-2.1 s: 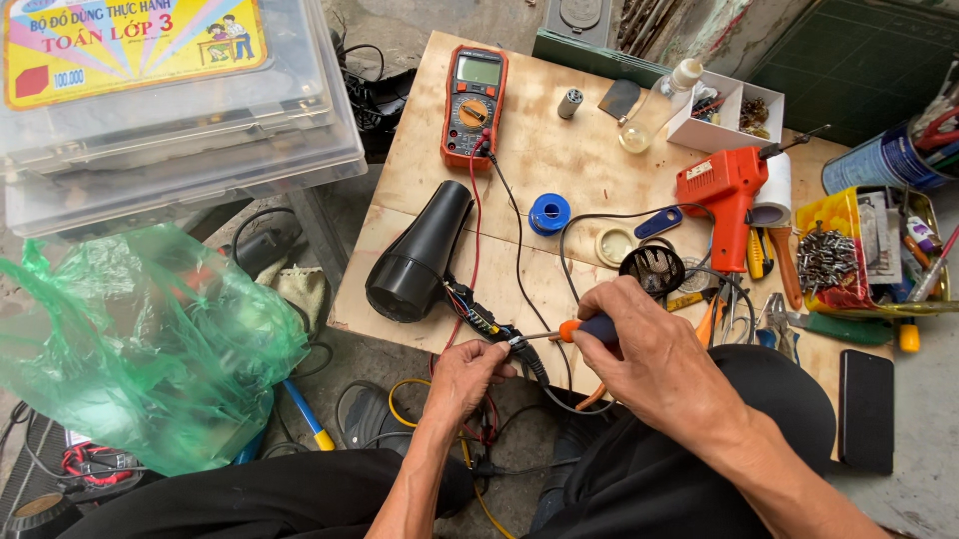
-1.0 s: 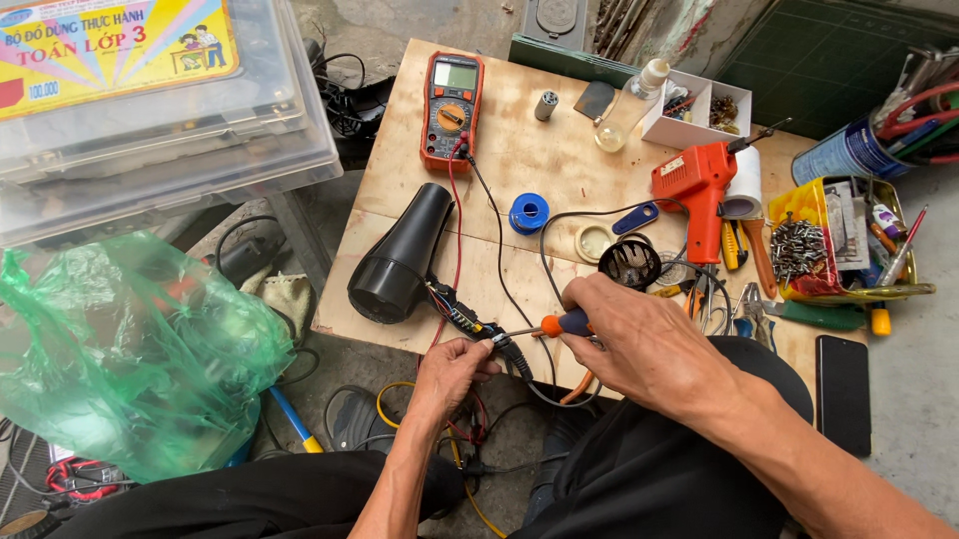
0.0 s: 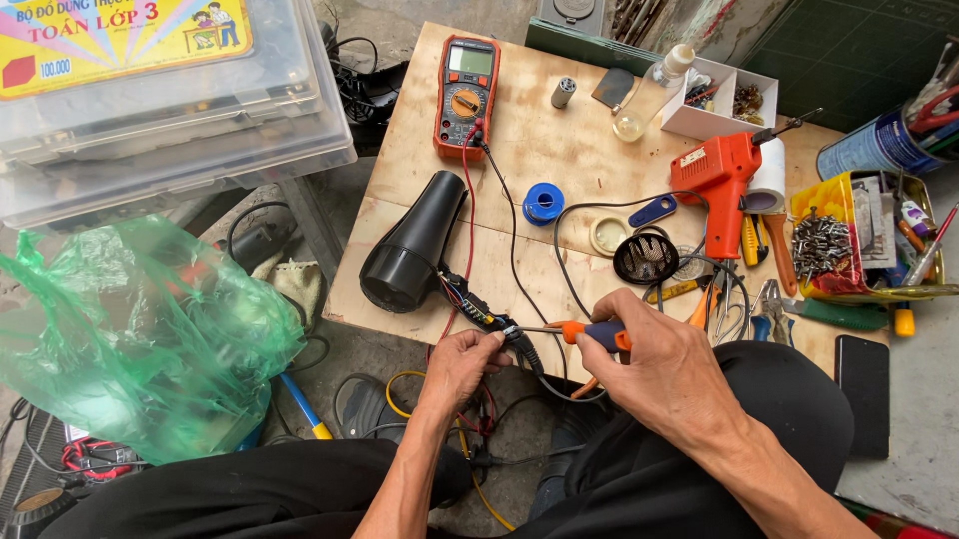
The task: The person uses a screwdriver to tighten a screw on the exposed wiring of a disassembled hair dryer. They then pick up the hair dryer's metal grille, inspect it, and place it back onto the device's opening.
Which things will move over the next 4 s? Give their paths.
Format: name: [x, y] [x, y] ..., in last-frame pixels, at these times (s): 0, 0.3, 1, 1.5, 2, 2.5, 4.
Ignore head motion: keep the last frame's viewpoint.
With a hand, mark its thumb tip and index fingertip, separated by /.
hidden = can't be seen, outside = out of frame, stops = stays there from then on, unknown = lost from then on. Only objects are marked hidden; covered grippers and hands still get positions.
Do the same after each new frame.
orange and blue screwdriver: [574, 332] [572, 333] [569, 339] [552, 338] [545, 336] [548, 336] [553, 337]
right hand: [582, 340]/[600, 327] [585, 345]/[601, 328] [594, 363]/[590, 335] [569, 358]/[557, 332] [542, 328]/[568, 324] [543, 331]/[572, 327] [550, 332]/[576, 328]

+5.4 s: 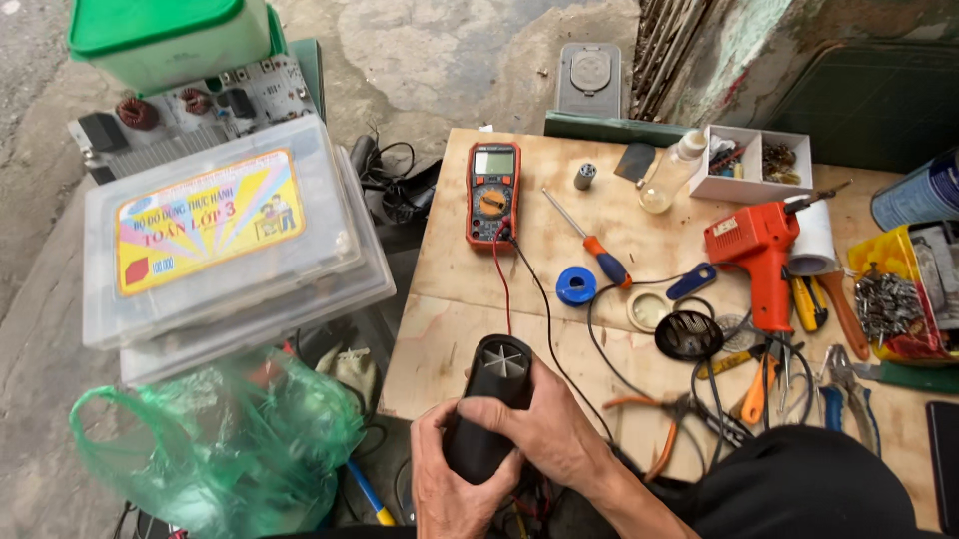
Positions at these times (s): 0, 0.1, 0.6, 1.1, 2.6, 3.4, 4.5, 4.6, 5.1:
black hair dryer: [489, 412] [488, 435] [507, 446] [499, 372] [513, 398] [522, 397] [519, 397] [520, 396] [509, 417]
round metal grille: [733, 332] [733, 332] [733, 332] [733, 332] [733, 332] [733, 332] [733, 332] [733, 332] [624, 360]
thin black ring: hidden hidden hidden hidden [690, 308] [690, 308] [687, 305] [676, 309] [600, 335]
left hand: [515, 445]/[460, 404] [514, 471]/[463, 419] [523, 469]/[490, 406] [528, 360]/[508, 349] [542, 379]/[519, 388] [553, 381]/[523, 386] [551, 381]/[518, 381] [553, 381]/[521, 382] [544, 393]/[509, 387]
right hand: [466, 401]/[483, 381] [465, 435]/[478, 396] [478, 444]/[497, 408] [556, 305]/[561, 270] [707, 273]/[689, 276] [729, 297]/[731, 308] [680, 323]/[688, 316] [684, 322]/[681, 326] [615, 338]/[603, 342]

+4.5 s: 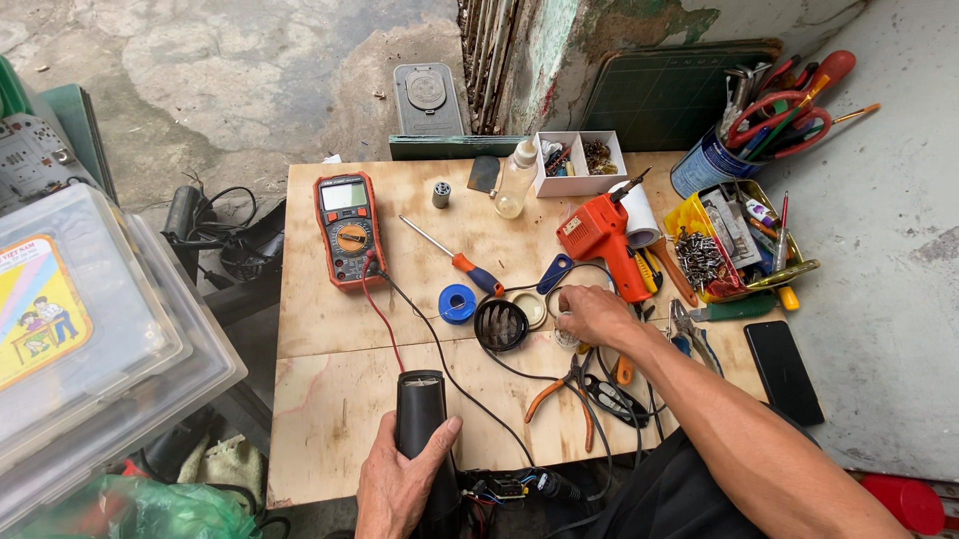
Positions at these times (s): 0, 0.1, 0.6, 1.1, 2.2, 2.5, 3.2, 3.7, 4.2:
black hair dryer: [426, 445] [426, 443] [418, 472] [392, 522] [399, 535] outside outside outside outside
round metal grille: [568, 338] [568, 338] [512, 386] [432, 407] outside outside outside outside outside
thin black ring: [560, 302] [552, 309] [491, 357] [433, 371] stops
left hand: [452, 419]/[422, 425] [454, 418]/[425, 426] [447, 436]/[413, 438] [421, 491]/[388, 475] [425, 518]/[397, 488] outside/[396, 510] outside/[403, 502] [424, 521]/[399, 531] [422, 517]/[404, 524]
right hand: [559, 321]/[564, 312] [562, 319]/[560, 323] [502, 359]/[493, 364] [428, 382]/[432, 393] [391, 535]/[373, 496] outside outside/[419, 521] [409, 511]/[400, 489] [401, 507]/[395, 489]

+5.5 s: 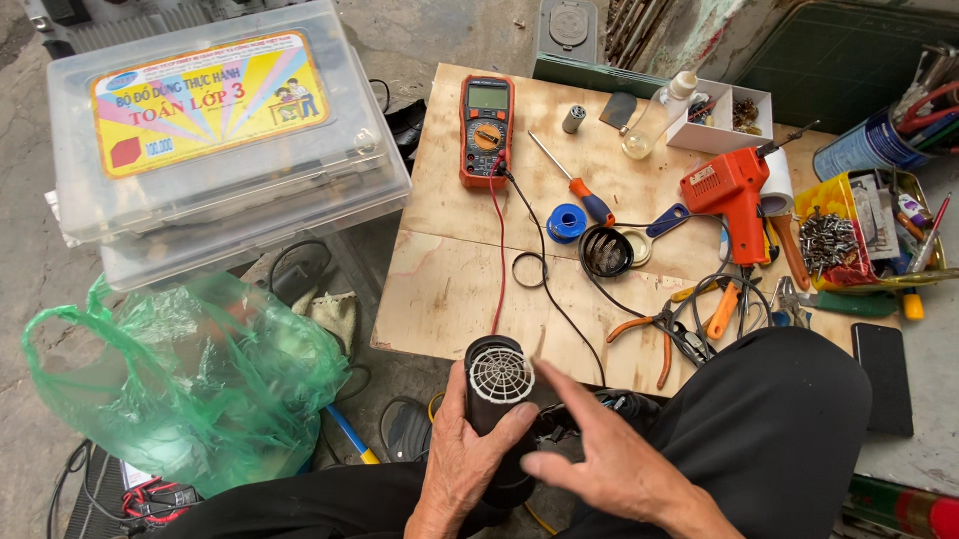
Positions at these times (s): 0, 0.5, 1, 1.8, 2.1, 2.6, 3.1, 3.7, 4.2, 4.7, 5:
black hair dryer: [502, 419] [525, 409] [530, 403] [525, 390] [524, 388] [530, 374] [531, 368] [534, 357] [540, 355] [551, 374] [547, 381]
round metal grille: [501, 374] [523, 373] [539, 383] [531, 357] [528, 354] [530, 337] [528, 334] [527, 327] [537, 319] [545, 330] [551, 340]
left hand: [529, 407]/[504, 362] [554, 395]/[527, 363] [564, 409]/[529, 359] [554, 373]/[515, 334] [552, 369]/[516, 338] [551, 349]/[515, 322] [547, 342]/[505, 314] [545, 338]/[505, 304] [562, 336]/[537, 312] [563, 348]/[540, 305] [572, 363]/[542, 312]
right hand: [527, 463]/[539, 359] [524, 432]/[536, 372] [521, 420]/[550, 361] [496, 404]/[556, 333] [510, 397]/[554, 335] [518, 392]/[557, 328] [515, 393]/[553, 330] [517, 382]/[551, 327] [524, 377]/[559, 322] [571, 354]/[576, 309] [550, 373]/[566, 325]

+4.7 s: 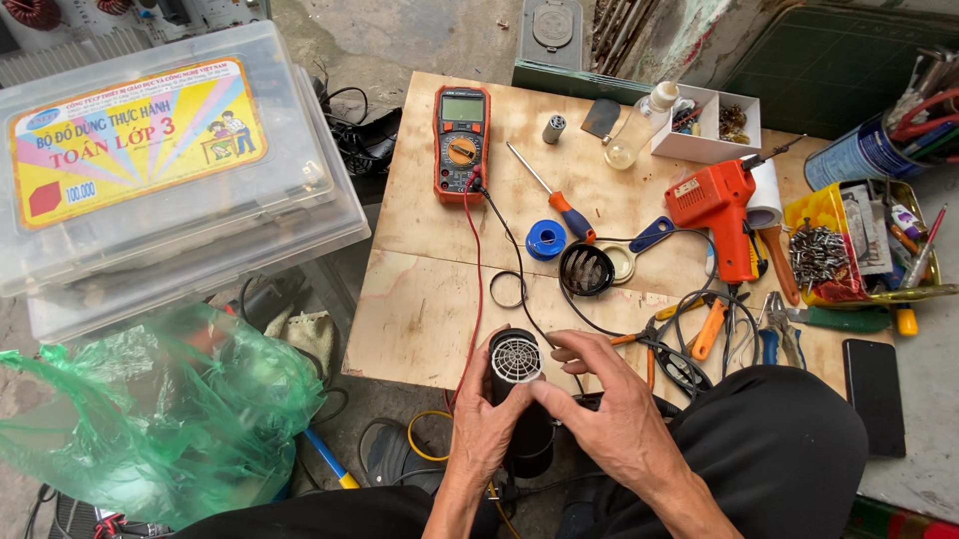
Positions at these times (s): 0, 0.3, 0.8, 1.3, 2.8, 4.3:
black hair dryer: [521, 406] [517, 416] [517, 415] [517, 415] [519, 409] [473, 374]
round metal grille: [515, 359] [518, 374] [526, 365] [521, 367] [546, 343] [505, 288]
left hand: [533, 379]/[512, 331] [543, 395]/[513, 339] [535, 394]/[513, 341] [539, 392]/[516, 341] [549, 392]/[512, 335] [486, 314]/[462, 305]
right hand: [540, 388]/[547, 339] [518, 409]/[535, 358] [530, 395]/[542, 351] [525, 395]/[530, 353] [562, 343]/[550, 323] [519, 274]/[520, 272]

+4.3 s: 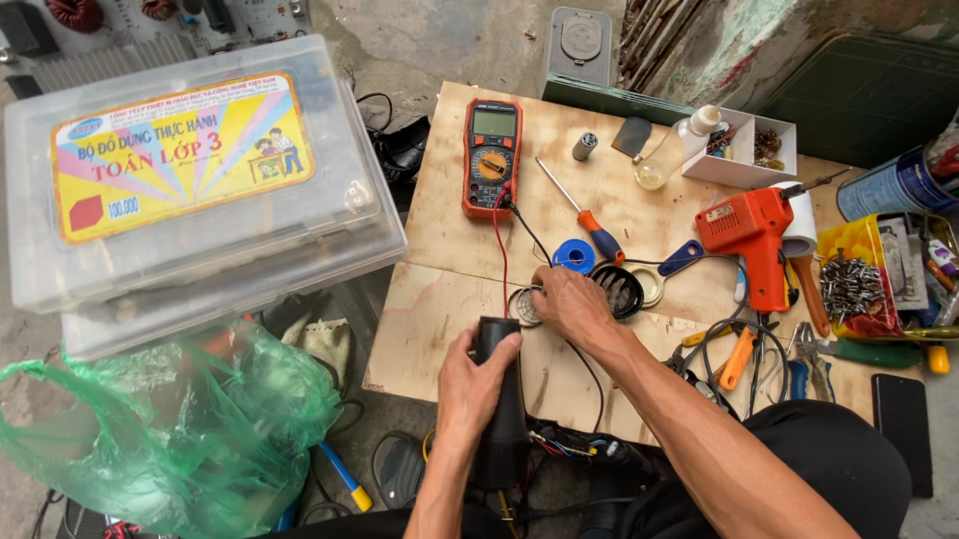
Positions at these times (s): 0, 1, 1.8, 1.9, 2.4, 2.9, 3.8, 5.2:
black hair dryer: [501, 401] [566, 372] stops
round metal grille: [527, 307] [572, 288] [559, 299] [560, 299] [562, 301] [560, 304] [558, 305] [594, 298]
thin black ring: [523, 304] [553, 281] [554, 295] [556, 295] [559, 298] [559, 303] [557, 305] [591, 297]
left hand: [514, 338]/[485, 324] [534, 283]/[535, 271] [540, 297]/[540, 281] [543, 300]/[541, 280] [544, 298]/[545, 292] [542, 300]/[544, 295] [541, 305]/[547, 292] [568, 300]/[557, 285]
right hand: [543, 293]/[543, 291] [583, 276]/[586, 276] [574, 290]/[564, 285] [575, 291]/[569, 286] [577, 291]/[564, 294] [575, 294]/[562, 291] [573, 299]/[566, 296] [615, 318]/[615, 301]

